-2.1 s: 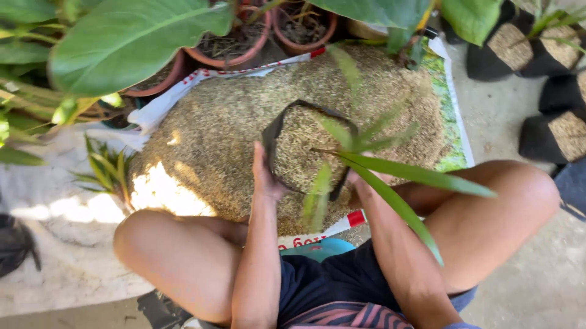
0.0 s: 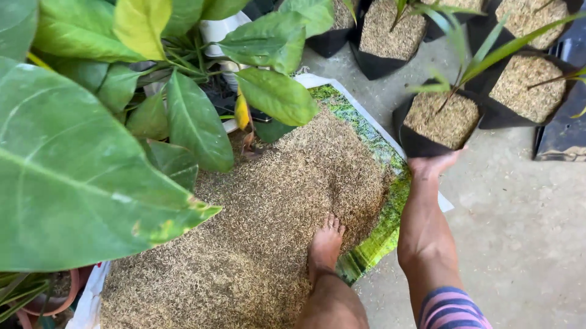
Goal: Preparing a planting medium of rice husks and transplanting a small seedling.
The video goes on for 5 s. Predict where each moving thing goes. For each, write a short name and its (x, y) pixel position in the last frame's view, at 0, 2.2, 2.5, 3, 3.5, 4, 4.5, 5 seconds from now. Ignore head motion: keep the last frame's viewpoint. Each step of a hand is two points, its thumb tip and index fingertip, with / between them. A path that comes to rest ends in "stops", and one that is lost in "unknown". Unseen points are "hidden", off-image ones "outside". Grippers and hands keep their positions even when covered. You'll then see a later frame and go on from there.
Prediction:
black grow bag with seedling: (438, 123) (410, 135) stops
pile of rice husk planting mix: (252, 228) (238, 225) (238, 221) (251, 222) (252, 221) (239, 233) (252, 220) (256, 221)
right hand: (479, 136)/(442, 120) outside outside (291, 262)/(312, 252) (268, 288)/(272, 266) outside/(225, 294) (291, 297)/(309, 287) (252, 302)/(262, 282)

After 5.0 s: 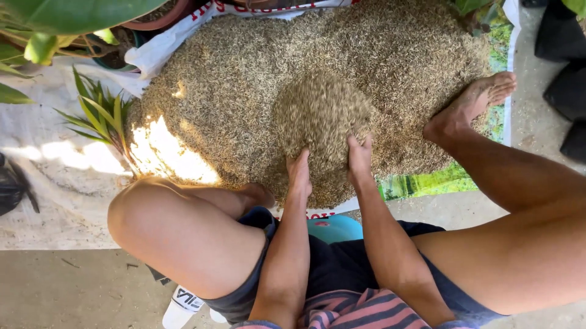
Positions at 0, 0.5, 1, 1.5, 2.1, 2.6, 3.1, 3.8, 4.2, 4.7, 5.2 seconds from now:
pile of rice husk planting mix: (309, 102) (305, 107) (310, 102) (310, 100) (309, 108) (308, 102) (313, 104) (315, 105) (316, 102) (316, 102) (323, 104)
left hand: (311, 145)/(290, 158) (324, 128)/(288, 120) (267, 141)/(266, 166) (319, 150)/(291, 152) (285, 117)/(274, 121) (293, 166)/(298, 186) (304, 136)/(299, 147) (314, 111)/(308, 107) (289, 142)/(277, 163) (339, 149)/(308, 156) (389, 140)/(356, 122)
right hand: (347, 137)/(356, 131) (361, 117)/(363, 118) (358, 144)/(359, 159) (341, 138)/(365, 126) (351, 97)/(365, 83) (345, 166)/(337, 178) (354, 135)/(353, 141) (390, 87)/(389, 84) (361, 144)/(375, 152) (365, 133)/(378, 147) (434, 88)/(430, 93)

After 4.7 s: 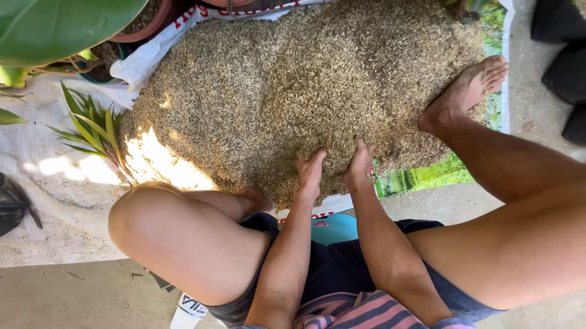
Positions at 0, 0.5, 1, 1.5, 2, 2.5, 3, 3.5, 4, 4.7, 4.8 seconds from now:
pile of rice husk planting mix: (304, 102) (308, 106) (316, 96) (313, 98) (312, 96) (306, 100) (298, 102) (292, 97) stops
left hand: (330, 150)/(300, 158) (377, 140)/(344, 122) (289, 148)/(268, 163) (316, 138)/(291, 152) (344, 144)/(332, 127) (274, 158)/(270, 163) (251, 146)/(260, 160) (251, 144)/(260, 150) (278, 128)/(275, 125) (278, 110)/(276, 118) (287, 110)/(288, 114)
right hand: (356, 132)/(371, 144) (421, 83)/(418, 87) (391, 145)/(391, 149) (364, 133)/(381, 131) (357, 121)/(381, 112) (359, 155)/(356, 157) (303, 150)/(304, 151) (266, 143)/(263, 119) (292, 133)/(297, 116) (315, 106)/(323, 94) (299, 114)/(310, 96)

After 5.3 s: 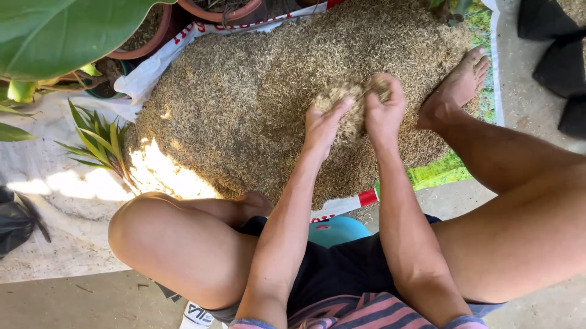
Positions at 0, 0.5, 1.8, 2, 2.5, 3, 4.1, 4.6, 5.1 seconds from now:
pile of rice husk planting mix: (298, 108) (301, 107) (302, 105) (302, 105) (301, 103) (302, 103) (309, 103) (302, 106) (303, 107)
left hand: (355, 98)/(340, 93) (285, 142)/(264, 139) (298, 117)/(279, 112) (300, 144)/(275, 143) (307, 141)/(292, 146) (324, 144)/(297, 137) (273, 147)/(259, 148) (275, 140)/(277, 160) (302, 143)/(287, 155)
right hand: (369, 90)/(373, 75) (338, 185)/(337, 181) (379, 146)/(380, 148) (332, 177)/(329, 179) (316, 137)/(313, 146) (325, 139)/(330, 138) (346, 180)/(350, 178) (333, 164)/(329, 166) (317, 150)/(329, 159)

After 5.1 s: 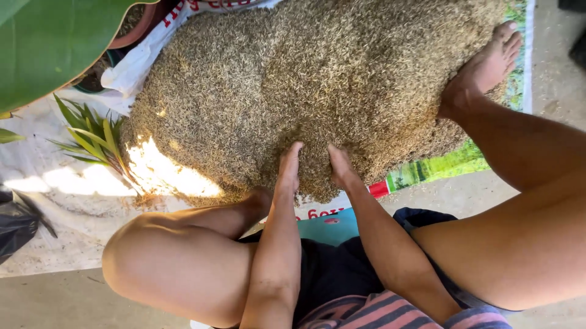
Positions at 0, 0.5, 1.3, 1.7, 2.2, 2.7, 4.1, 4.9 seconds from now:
pile of rice husk planting mix: (307, 96) (316, 98) (320, 103) (305, 99) (302, 101) (309, 97) (322, 108) (306, 95)
left hand: (307, 139)/(290, 149) (341, 134)/(315, 114) (345, 81)/(317, 52) (305, 171)/(299, 188) (306, 132)/(301, 149) (355, 119)/(326, 120) (436, 96)/(425, 92) (296, 131)/(274, 133)
right hand: (322, 142)/(335, 149) (355, 126)/(371, 116) (423, 88)/(448, 77) (371, 157)/(374, 156) (346, 154)/(348, 156) (362, 132)/(367, 140) (437, 87)/(436, 80) (337, 147)/(350, 148)

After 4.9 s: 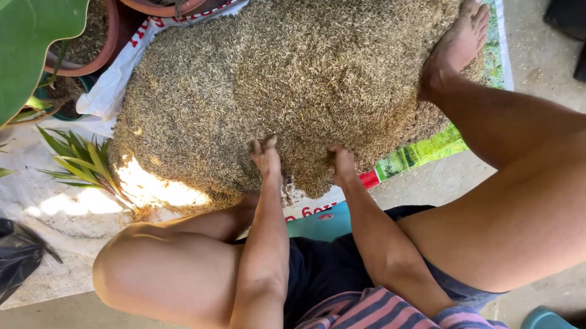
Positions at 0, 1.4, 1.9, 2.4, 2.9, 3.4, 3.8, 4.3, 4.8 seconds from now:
pile of rice husk planting mix: (286, 99) (282, 103) (290, 101) (304, 111) (315, 108) (314, 109) (304, 97) (271, 95) (277, 99)
left hand: (278, 137)/(258, 140) (298, 125)/(278, 132) (307, 125)/(286, 130) (370, 65)/(366, 68) (412, 69)/(375, 49) (413, 36)/(353, 37) (284, 74)/(274, 67) (263, 169)/(258, 189) (276, 119)/(268, 132)
right hand: (324, 146)/(339, 145) (312, 127)/(315, 132) (302, 139)/(316, 127) (388, 69)/(419, 30) (406, 73)/(421, 61) (419, 39)/(415, 29) (340, 64)/(352, 38) (266, 103)/(258, 64) (304, 100)/(296, 86)

